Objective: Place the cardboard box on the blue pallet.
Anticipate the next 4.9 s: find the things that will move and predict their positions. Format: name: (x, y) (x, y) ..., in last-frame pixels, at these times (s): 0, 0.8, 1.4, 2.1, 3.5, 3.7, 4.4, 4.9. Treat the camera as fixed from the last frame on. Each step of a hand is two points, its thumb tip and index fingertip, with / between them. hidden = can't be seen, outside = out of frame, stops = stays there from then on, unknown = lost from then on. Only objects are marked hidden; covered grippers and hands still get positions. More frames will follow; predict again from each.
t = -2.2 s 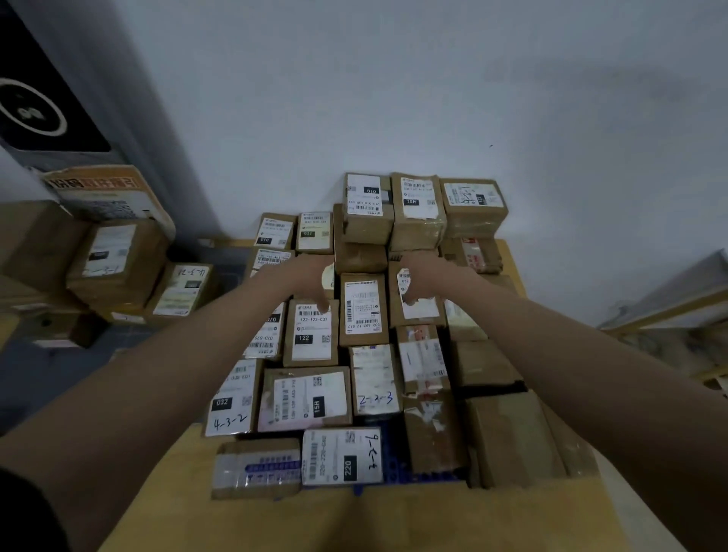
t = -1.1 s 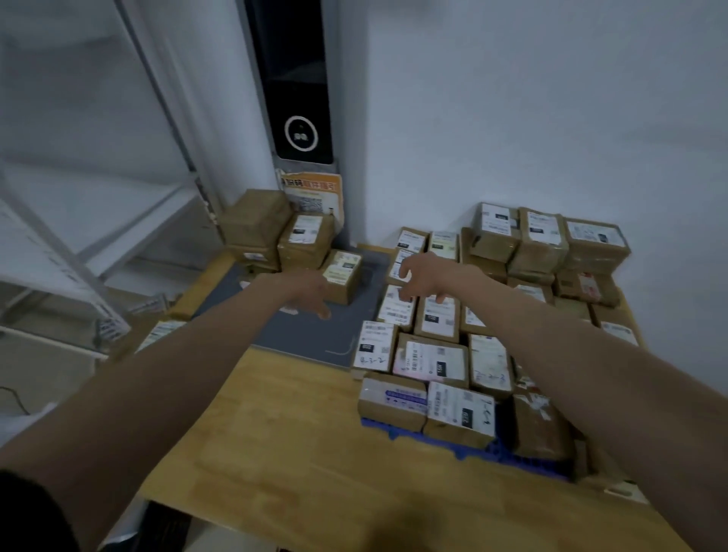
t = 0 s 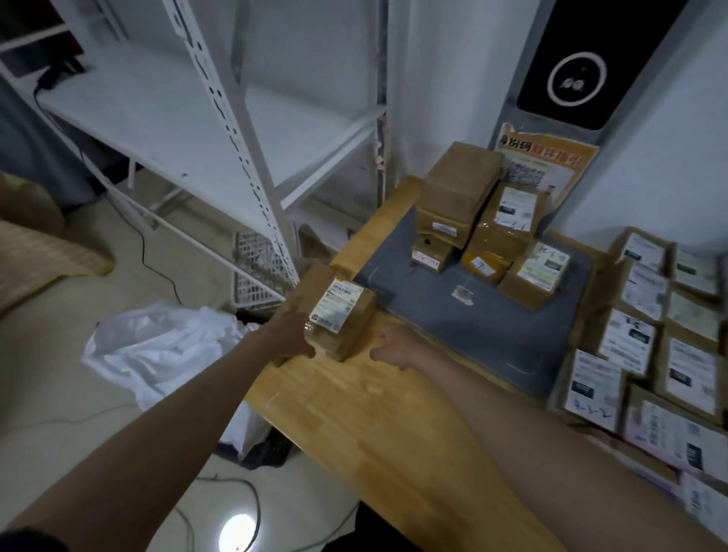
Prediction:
small cardboard box with white and yellow label: (339, 315) (357, 335) (402, 396) (513, 428) outside outside outside outside
left hand: (314, 356)/(307, 330) (351, 377)/(329, 337) (393, 446)/(372, 384) (484, 478)/(483, 397) outside outside (727, 267)/outside (722, 274)/(721, 241)
right hand: (369, 354)/(376, 342) (366, 375)/(383, 342) (412, 445)/(426, 403) (508, 498)/(534, 437) outside outside outside outside

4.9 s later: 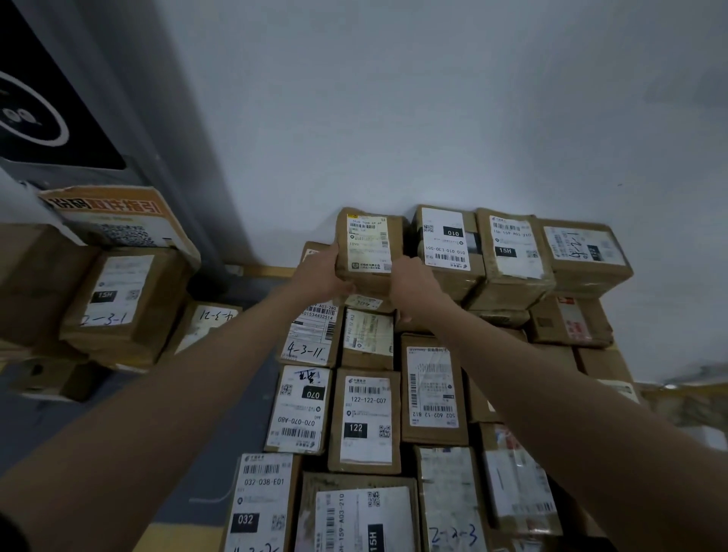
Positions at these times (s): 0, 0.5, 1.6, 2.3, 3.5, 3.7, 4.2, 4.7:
plain brown cardboard box: (28, 279) (28, 279) (28, 279) (28, 279) (22, 279) outside (26, 315) (232, 439)
left hand: (355, 291)/(350, 249) (353, 283)/(342, 255) (280, 458)/(263, 391) outside outside outside outside outside/(119, 479)
right hand: (405, 294)/(398, 288) (405, 293)/(399, 282) (382, 454)/(365, 368) (12, 542)/(32, 459) outside outside outside outside/(226, 539)

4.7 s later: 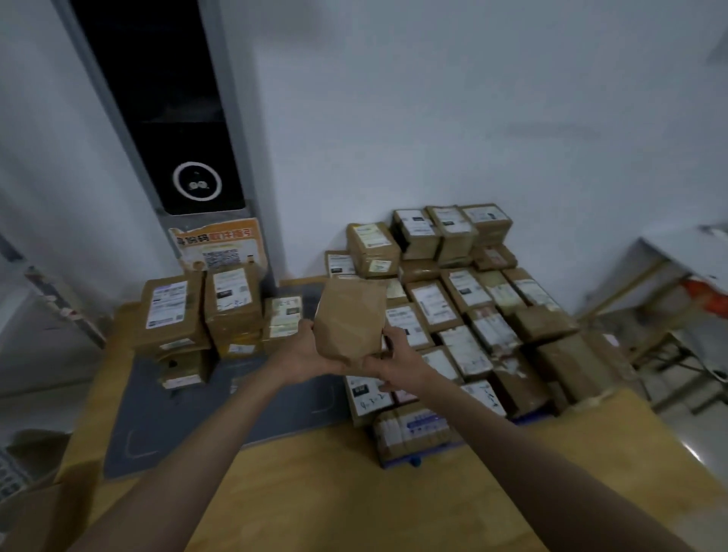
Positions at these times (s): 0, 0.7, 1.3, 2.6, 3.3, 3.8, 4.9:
plain brown cardboard box: (350, 321) (543, 355) (639, 340) (573, 266) (515, 262) (505, 277) (498, 273)
left hand: (351, 367)/(319, 327) (561, 378)/(509, 341) (690, 382)/(625, 348) (610, 270)/(563, 263) (538, 276)/(513, 270) (523, 292)/(499, 285) (554, 302)/(516, 277)
right hand: (354, 359)/(381, 330) (572, 389)/(573, 366) (670, 404)/(686, 373) (604, 295)/(598, 283) (549, 280)/(540, 264) (540, 294)/(534, 281) (590, 287)/(569, 270)

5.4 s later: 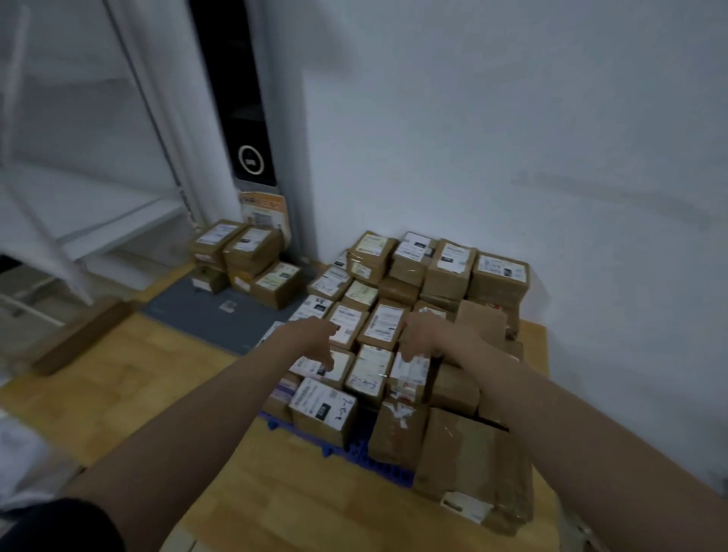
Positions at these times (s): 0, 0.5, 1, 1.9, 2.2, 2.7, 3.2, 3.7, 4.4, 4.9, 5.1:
long narrow cardboard box: (77, 336) (77, 336) (77, 336) (77, 336) (77, 336) (90, 333) (95, 335) (160, 333) (225, 349) (266, 373) (278, 369)
left hand: (332, 365)/(332, 327) (191, 375)/(192, 345) (137, 360)/(140, 333) (104, 333)/(107, 321) (64, 339)/(60, 332) (66, 337)/(58, 325) (61, 343)/(70, 319) (117, 333)/(143, 313) (182, 340)/(213, 321) (213, 368)/(240, 343) (228, 365)/(250, 335)
right hand: (404, 357)/(402, 328) (260, 360)/(267, 336) (189, 342)/(200, 326) (147, 325)/(158, 317) (108, 336)/(122, 329) (114, 337)/(127, 334) (123, 318)/(136, 310) (173, 338)/(190, 313) (249, 373)/(270, 339) (289, 402)/(304, 367) (306, 399)/(323, 363)

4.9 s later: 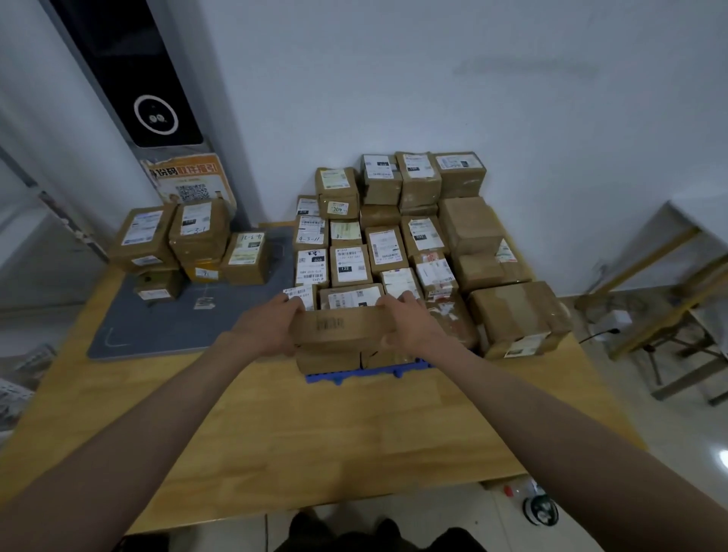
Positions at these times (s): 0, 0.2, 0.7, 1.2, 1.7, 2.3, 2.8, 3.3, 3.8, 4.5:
long narrow cardboard box: (341, 328) (350, 320) (364, 283) (378, 238) (378, 231) (376, 221) stops
left hand: (293, 348)/(302, 312) (306, 338)/(305, 302) (324, 292)/(318, 260) (343, 240)/(337, 217) (346, 231)/(343, 215) (338, 234)/(335, 206) (301, 265)/(303, 239) (237, 307)/(228, 285) (186, 309)/(173, 290) (185, 254)/(172, 227)
right hand: (389, 336)/(380, 303) (401, 327)/(393, 292) (413, 287)/(408, 259) (424, 233)/(416, 213) (418, 220)/(410, 204) (417, 212)/(411, 198) (370, 239)/(369, 229) (308, 265)/(302, 251) (267, 269)/(264, 261) (213, 244)/(222, 236)

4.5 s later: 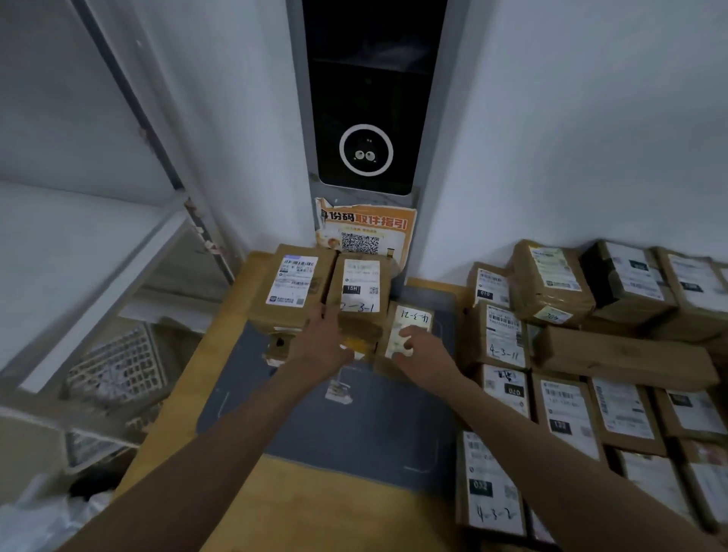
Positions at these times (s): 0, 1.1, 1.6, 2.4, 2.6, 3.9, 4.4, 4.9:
cardboard box with label marked 2-3-1: (359, 293) (401, 314) (474, 371) (638, 453) (640, 449) (607, 418) (623, 422) (631, 427)
left hand: (350, 353)/(337, 303) (406, 367)/(375, 313) (464, 449)/(440, 373) outside/(619, 460) (688, 543)/(622, 459) (580, 456)/(575, 387) (583, 459)/(579, 380) (513, 517)/(497, 453)
right hand: (394, 353)/(401, 334) (412, 361)/(439, 338) (477, 439)/(502, 401) (665, 540)/(669, 474) (666, 528)/(668, 460) (646, 468)/(646, 421) (659, 468)/(659, 424) (652, 508)/(620, 467)

